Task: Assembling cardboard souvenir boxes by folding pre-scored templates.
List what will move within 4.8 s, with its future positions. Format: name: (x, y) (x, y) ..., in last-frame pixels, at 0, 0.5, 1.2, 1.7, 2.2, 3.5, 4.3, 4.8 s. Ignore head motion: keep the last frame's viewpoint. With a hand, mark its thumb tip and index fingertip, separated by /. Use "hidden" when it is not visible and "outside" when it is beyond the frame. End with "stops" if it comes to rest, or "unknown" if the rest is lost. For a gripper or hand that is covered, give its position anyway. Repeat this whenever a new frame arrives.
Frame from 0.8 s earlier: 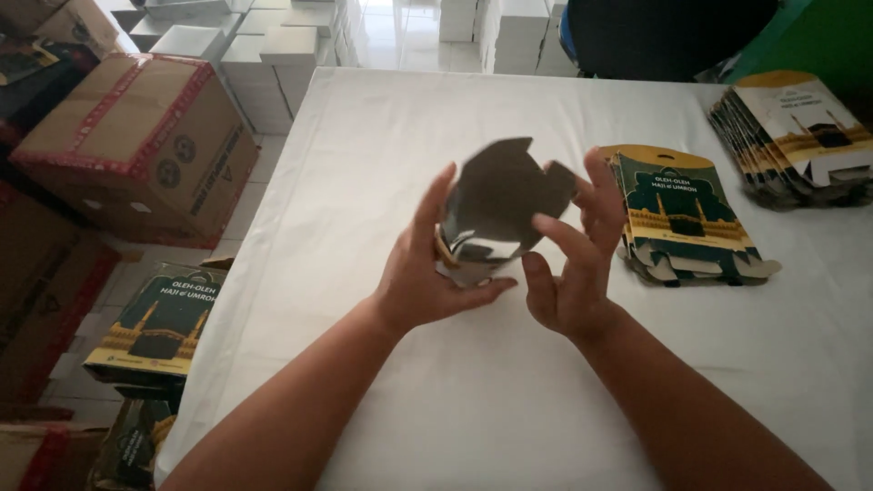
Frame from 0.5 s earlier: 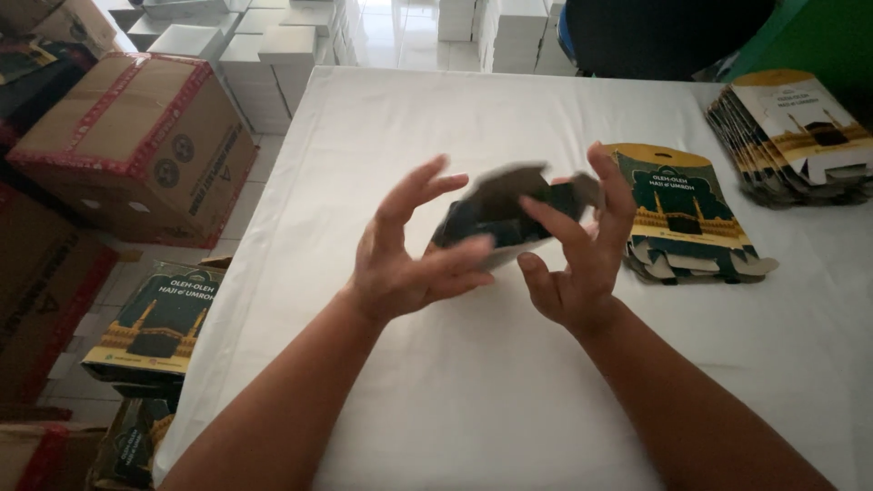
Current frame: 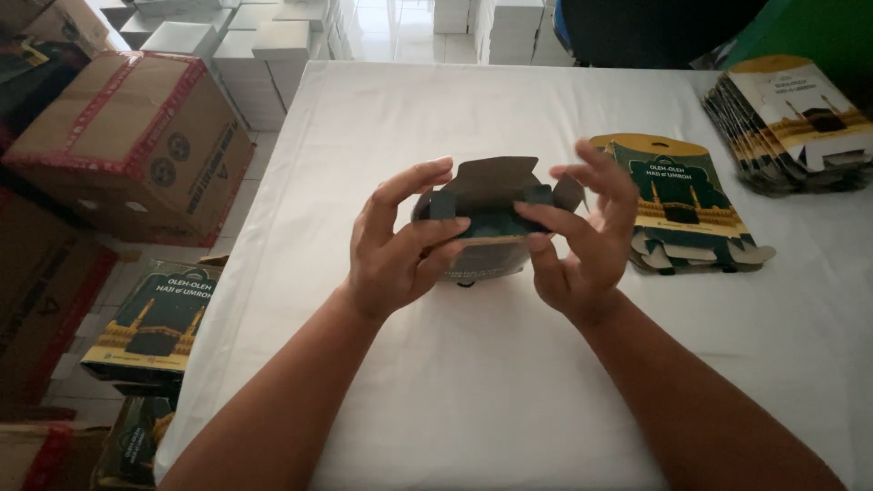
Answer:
green and gold cardboard souvenir box: (491, 222) (487, 219) (492, 217) (489, 215) (478, 214) (500, 193) stops
left hand: (468, 248)/(469, 230) (462, 212)/(464, 168) (489, 285)/(463, 233) (491, 281)/(477, 255) (442, 238)/(395, 137) (492, 263)/(503, 211) (488, 256)/(487, 231) (473, 224)/(458, 182)
right hand: (540, 238)/(521, 214) (519, 256)/(569, 225) (493, 263)/(511, 246) (493, 258)/(510, 243) (486, 262)/(540, 231) (495, 256)/(514, 240) (491, 247)/(505, 230) (545, 268)/(573, 193)

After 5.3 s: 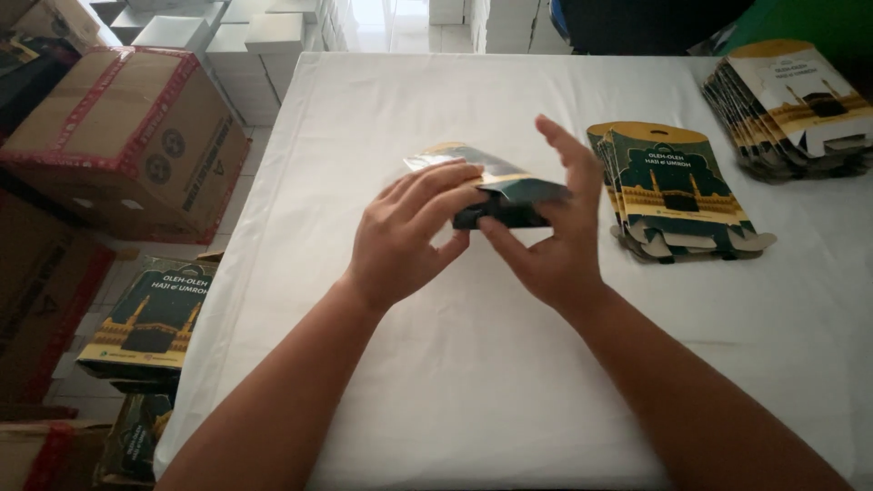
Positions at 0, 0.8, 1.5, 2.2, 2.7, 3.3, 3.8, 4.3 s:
green and gold cardboard souvenir box: (488, 188) (487, 189) (469, 189) (465, 189) (464, 193) (479, 170) (474, 171) (477, 185)
left hand: (469, 219)/(489, 188) (484, 225)/(487, 192) (469, 215)/(497, 195) (481, 220)/(481, 211) (478, 212)/(471, 212) (463, 196)/(440, 159) (451, 190)/(434, 156) (497, 268)/(459, 176)
right hand: (478, 217)/(501, 198) (503, 204)/(498, 210) (491, 212)/(499, 201) (488, 212)/(490, 188) (471, 238)/(495, 180) (512, 193)/(525, 165) (501, 203)/(536, 166) (504, 260)/(504, 210)

